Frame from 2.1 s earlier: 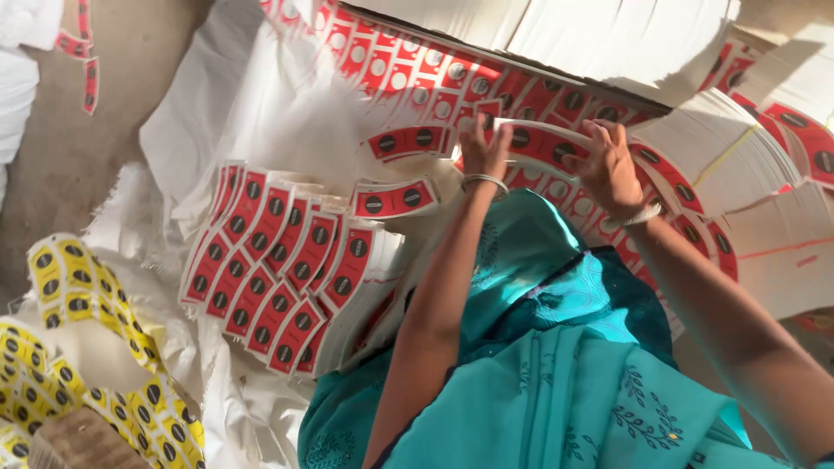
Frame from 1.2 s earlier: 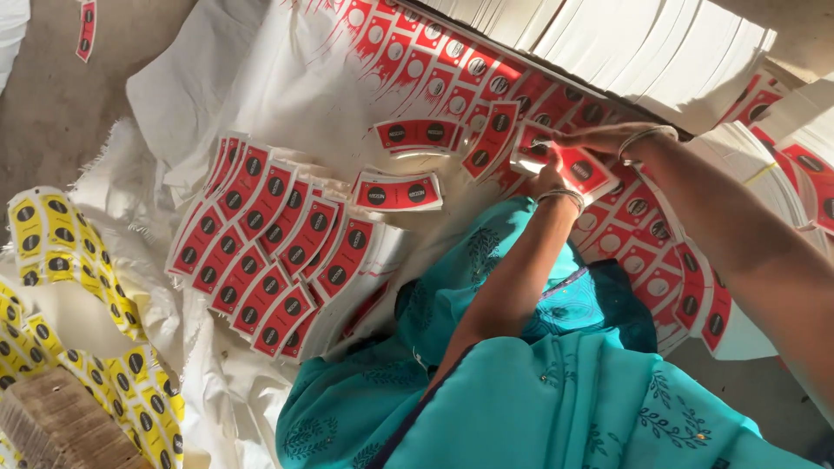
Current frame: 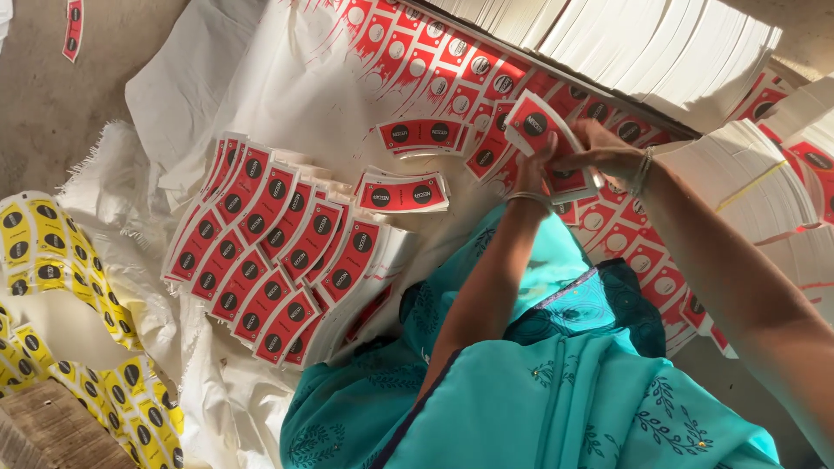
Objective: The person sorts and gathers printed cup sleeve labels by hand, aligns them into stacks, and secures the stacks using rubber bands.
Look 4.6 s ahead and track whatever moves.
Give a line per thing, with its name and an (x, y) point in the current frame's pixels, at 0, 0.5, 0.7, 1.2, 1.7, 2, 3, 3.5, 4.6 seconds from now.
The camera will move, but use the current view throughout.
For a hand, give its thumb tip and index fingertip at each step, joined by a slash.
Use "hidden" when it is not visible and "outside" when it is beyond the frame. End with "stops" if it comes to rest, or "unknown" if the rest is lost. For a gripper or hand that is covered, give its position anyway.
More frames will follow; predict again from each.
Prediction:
thick stack of red cup sleeve labels: (553, 146) (549, 138) (548, 139) (540, 137) (497, 144) (438, 214) (436, 270) (432, 267) (450, 283)
thin bunch of red cup sleeve labels: (490, 146) (490, 146) (490, 146) (490, 146) (490, 146) (490, 146) (494, 98) (574, 167) (584, 163)
left hand: (547, 139)/(554, 134) (497, 137)/(498, 132) (492, 141)/(490, 137) (486, 164)/(469, 142) (504, 157)/(508, 146) (414, 215)/(434, 185) (409, 274)/(432, 245) (405, 267)/(431, 244) (421, 283)/(444, 260)
right hand: (557, 163)/(564, 129) (551, 174)/(565, 109) (555, 174)/(556, 106) (548, 175)/(545, 102) (515, 180)/(515, 108) (526, 178)/(565, 130) (488, 125)/(513, 100) (558, 147)/(573, 129) (590, 199)/(585, 177)

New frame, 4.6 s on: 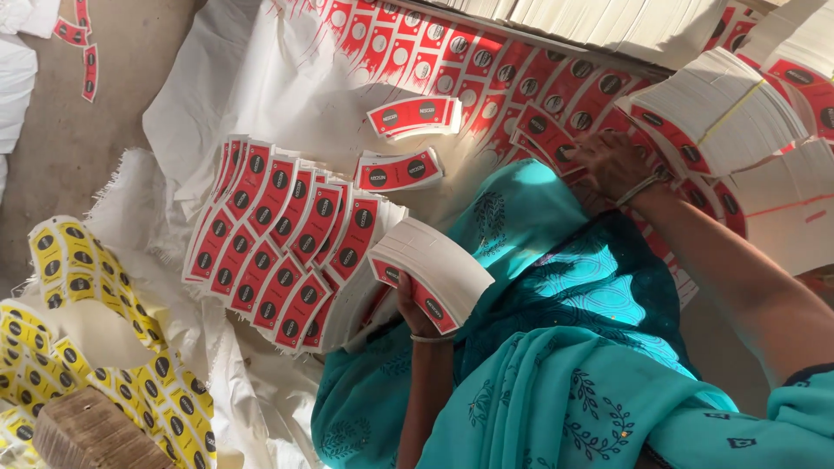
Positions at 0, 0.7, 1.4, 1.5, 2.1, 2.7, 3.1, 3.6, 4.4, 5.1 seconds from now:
thick stack of red cup sleeve labels: (430, 274) (443, 274) (387, 295) (386, 295) (358, 299) (379, 331) (338, 321) (406, 304) (429, 248) (426, 241)
thin bunch of red cup sleeve labels: (550, 141) (531, 140) (545, 88) (534, 84) (318, 313) (368, 389) (322, 333) hidden hidden hidden
left hand: (399, 276)/(423, 251) (415, 285)/(434, 261) (363, 311)/(379, 277) (362, 311)/(377, 277) (332, 327)/(348, 293) (351, 356)/(358, 303) (316, 363)/(319, 306) (363, 324)/(384, 282) (379, 259)/(408, 224) (380, 252)/(407, 215)
right hand: (580, 173)/(571, 151) (531, 150)/(561, 92) (544, 92)/(544, 82) (546, 95)/(545, 85) (402, 211)/(392, 199) (387, 294)/(363, 279) (431, 254)/(404, 243) (389, 256)/(362, 222) (512, 265)/(489, 230) (507, 262)/(495, 236)

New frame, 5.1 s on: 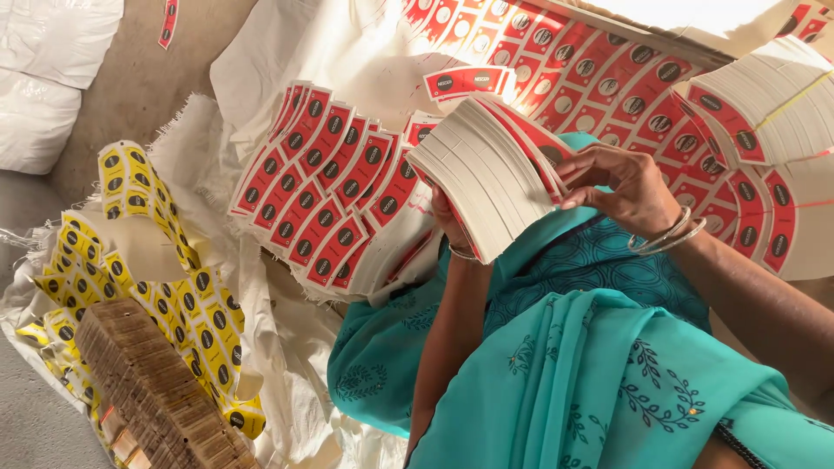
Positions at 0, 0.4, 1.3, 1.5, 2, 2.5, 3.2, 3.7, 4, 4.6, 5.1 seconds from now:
thick stack of red cup sleeve labels: (485, 176) (485, 176) (483, 178) (488, 179) (504, 175) (501, 153) (473, 211) (522, 124) (566, 111) (591, 105) (586, 112)
single red cup sleeve label: hidden hidden (514, 131) (521, 136) (578, 71) (671, 16) outside outside outside hidden hidden
left hand: (434, 188)/(466, 155) (434, 190)/(466, 151) (440, 193)/(476, 160) (448, 189)/(480, 157) (460, 179)/(491, 150) (469, 148)/(501, 120) (438, 207)/(466, 180) (515, 132)/(521, 115) (570, 105)/(573, 93) (526, 66)/(526, 63) (570, 128)/(603, 53)
right hand: (570, 195)/(560, 169) (572, 199)/(564, 176) (548, 176)/(551, 163) (560, 166)/(561, 154) (630, 106)/(616, 108) (674, 88)/(667, 91) outside (581, 121)/(578, 85) (584, 131)/(597, 69) (581, 138)/(612, 65) (574, 148)/(593, 80)

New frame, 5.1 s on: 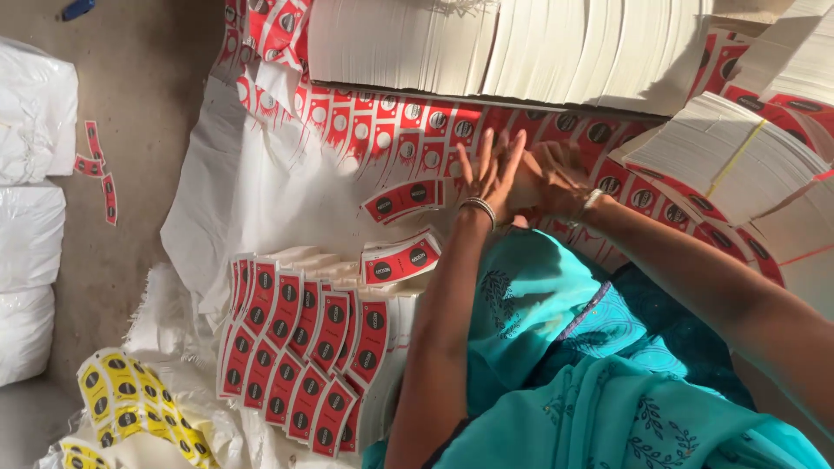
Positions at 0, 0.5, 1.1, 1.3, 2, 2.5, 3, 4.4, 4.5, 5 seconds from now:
thick stack of red cup sleeve labels: (525, 182) (526, 164) (527, 173) (509, 173) (513, 170) (521, 175) (505, 217) (548, 414) (558, 413) (542, 333)
left hand: (517, 196)/(522, 132) (492, 198)/(502, 125) (499, 179)/(500, 132) (473, 156)/(437, 139) (507, 191)/(489, 127) (490, 213)/(446, 144) (493, 255)/(458, 211) (498, 384)/(527, 363) (496, 381)/(525, 355) (496, 315)/(526, 285)
right hand: (526, 216)/(522, 154) (540, 163)/(569, 124) (526, 212)/(516, 137) (538, 201)/(519, 137) (528, 200)/(521, 139) (537, 208)/(532, 145) (512, 253)/(523, 188) (480, 392)/(451, 405) (487, 396)/(464, 414) (563, 255)/(554, 214)

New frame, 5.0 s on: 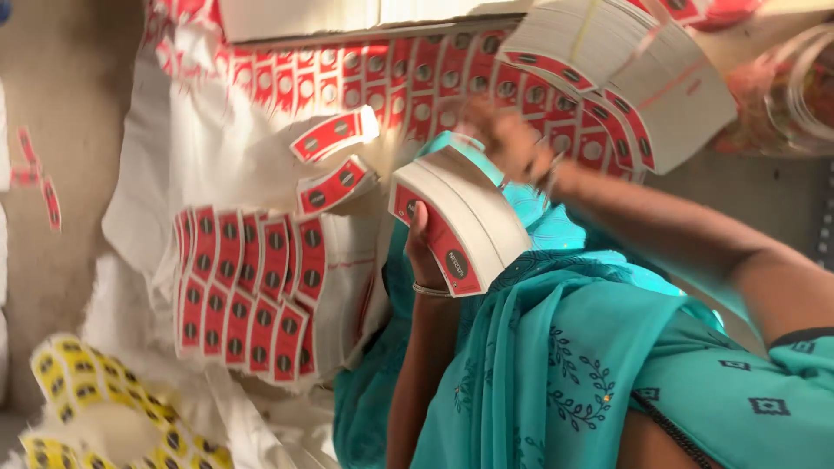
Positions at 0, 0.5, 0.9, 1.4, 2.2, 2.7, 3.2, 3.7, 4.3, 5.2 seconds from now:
thick stack of red cup sleeve labels: (459, 221) (488, 171) (516, 232) (326, 408) outside outside outside (227, 362) (328, 161) (424, 81)
yellow rubber band: hidden hidden hidden hidden (390, 214) (294, 206) (348, 255) (382, 232) (423, 118) hidden
left hand: (413, 208)/(442, 182) (397, 196)/(434, 164) (415, 203)/(457, 172) (362, 239)/(388, 201) (320, 289)/(339, 242) (321, 289)/(348, 256) (365, 249)/(383, 230) (315, 224)/(342, 199) (407, 114)/(359, 118) (459, 188)/(443, 167)
right hand: (465, 139)/(454, 102) outside outside (497, 161)/(494, 150) (405, 195)/(397, 198) (313, 232)/(253, 225) (382, 266)/(281, 292) (436, 260)/(422, 261) (426, 140)/(425, 82) (454, 123)/(420, 83)

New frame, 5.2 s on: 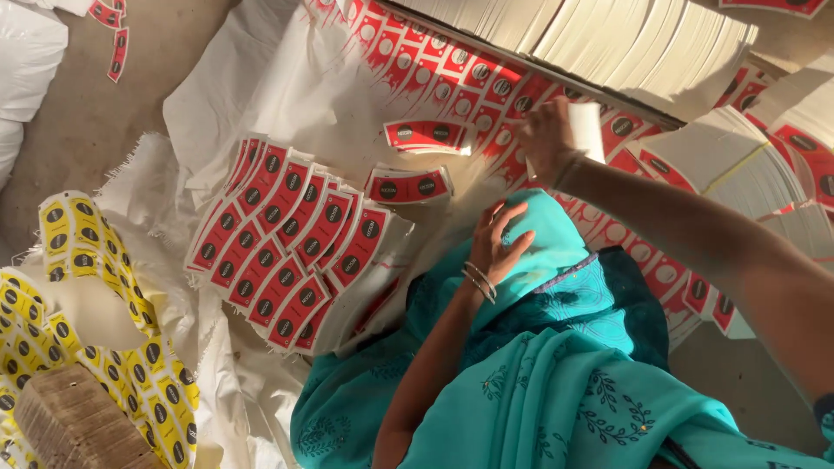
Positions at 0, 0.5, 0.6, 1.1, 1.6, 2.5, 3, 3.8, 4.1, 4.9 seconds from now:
thick stack of red cup sleeve labels: (571, 135) (547, 142) (552, 141) (782, 40) (706, 36) (634, 30) (592, 27) stops
small stack of red cup sleeve labels: (427, 135) (427, 135) (427, 135) (427, 135) (427, 135) (430, 138) (426, 99) (483, 92) (544, 133) (571, 138)
left hand: (532, 235)/(523, 210) (521, 209)/(511, 187) (523, 199)/(509, 174) (536, 232)/(520, 185) (544, 243)/(530, 198) (456, 204)/(461, 201) (413, 110)/(409, 117) (434, 125)/(425, 119) (455, 228)/(460, 218) (461, 240)/(466, 231)
right hand: (539, 171)/(524, 123) (553, 173)/(559, 112) (558, 171)/(573, 105) (729, 41)/outside (652, 63)/(737, 6) (456, 155)/(454, 123) (483, 127)/(465, 80) (489, 123)/(482, 102) (545, 144)/(550, 123) (563, 142)/(592, 101)

